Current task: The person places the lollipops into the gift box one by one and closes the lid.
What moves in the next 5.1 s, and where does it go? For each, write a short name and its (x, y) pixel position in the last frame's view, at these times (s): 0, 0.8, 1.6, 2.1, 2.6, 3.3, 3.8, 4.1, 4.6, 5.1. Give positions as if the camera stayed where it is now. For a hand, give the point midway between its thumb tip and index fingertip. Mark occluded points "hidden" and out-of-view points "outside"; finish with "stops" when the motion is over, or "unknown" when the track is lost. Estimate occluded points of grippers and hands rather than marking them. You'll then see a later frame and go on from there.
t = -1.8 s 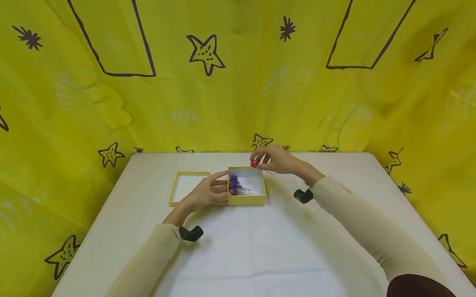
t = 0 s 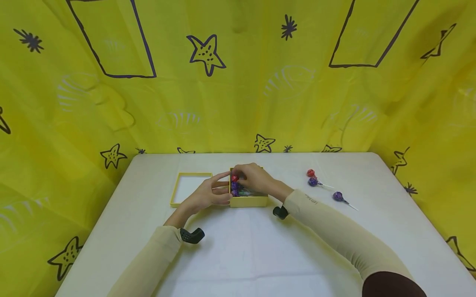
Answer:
dark purple lollipop: (314, 181) (314, 181) hidden hidden hidden (313, 181) (312, 181) (312, 181) (311, 181) (303, 176)
right hand: (237, 179) (238, 179) (253, 176) (281, 171) (304, 175) (314, 184) (313, 185) (313, 184) (313, 184) (305, 178)

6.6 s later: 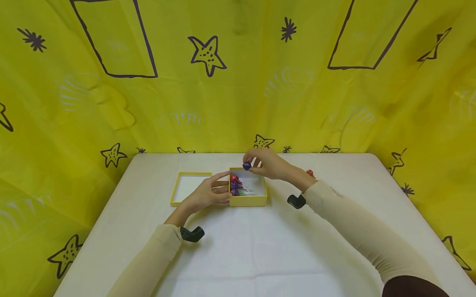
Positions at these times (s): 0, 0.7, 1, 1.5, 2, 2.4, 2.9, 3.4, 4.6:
dark purple lollipop: (247, 166) (242, 175) (240, 174) (239, 174) (238, 173) (239, 174) (242, 179) stops
right hand: (250, 167) (243, 176) (242, 175) (241, 174) (240, 174) (240, 174) (244, 175) (245, 175) (302, 176)

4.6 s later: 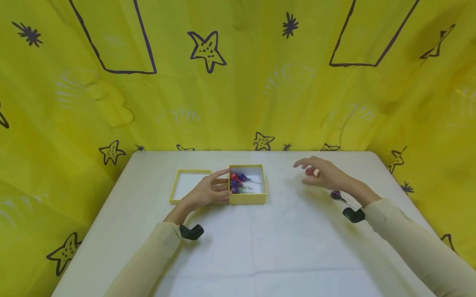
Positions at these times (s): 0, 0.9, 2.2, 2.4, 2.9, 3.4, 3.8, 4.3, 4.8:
red lollipop: (310, 172) (310, 171) (304, 167) (299, 164) (276, 161) (257, 162) (250, 165) (245, 178) (244, 186)
right hand: (302, 175) (310, 175) (306, 171) (300, 167) (278, 164) (260, 164) (251, 167) (248, 179) (246, 188)

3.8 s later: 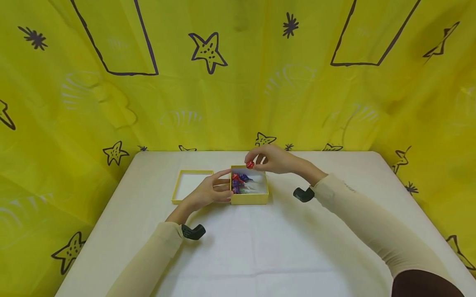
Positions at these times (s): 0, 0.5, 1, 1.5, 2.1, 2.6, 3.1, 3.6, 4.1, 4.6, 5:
red lollipop: (251, 165) (246, 178) (245, 186) (244, 189) stops
right hand: (252, 167) (249, 180) (248, 188) (247, 191) (247, 190) (252, 179) (266, 176) (283, 176) (314, 180) (335, 190) (338, 195)

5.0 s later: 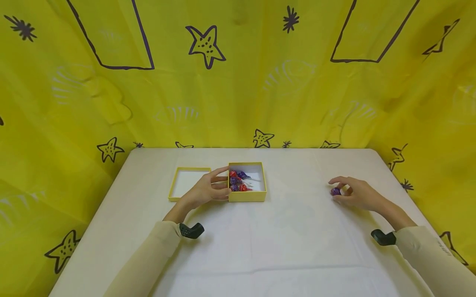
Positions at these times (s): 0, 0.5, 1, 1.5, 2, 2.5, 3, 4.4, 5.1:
purple lollipop: (336, 192) (336, 192) (336, 192) (336, 192) (323, 173) (299, 149) (276, 145) (243, 174) (243, 180)
right hand: (336, 192) (337, 195) (337, 195) (336, 195) (324, 176) (301, 151) (278, 147) (246, 177) (245, 183)

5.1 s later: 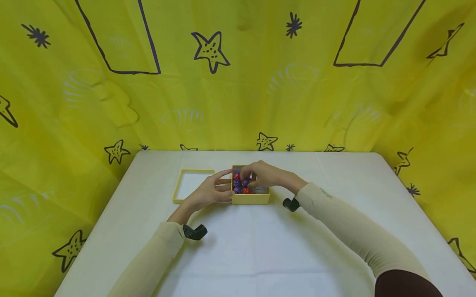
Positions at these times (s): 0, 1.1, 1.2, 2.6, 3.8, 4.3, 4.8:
left hand: (237, 182) (237, 181) (237, 181) (197, 169) (181, 178) (180, 186) (179, 185)
right hand: (248, 185) (248, 185) (248, 184) (220, 171) (210, 181) (211, 188) (213, 184)

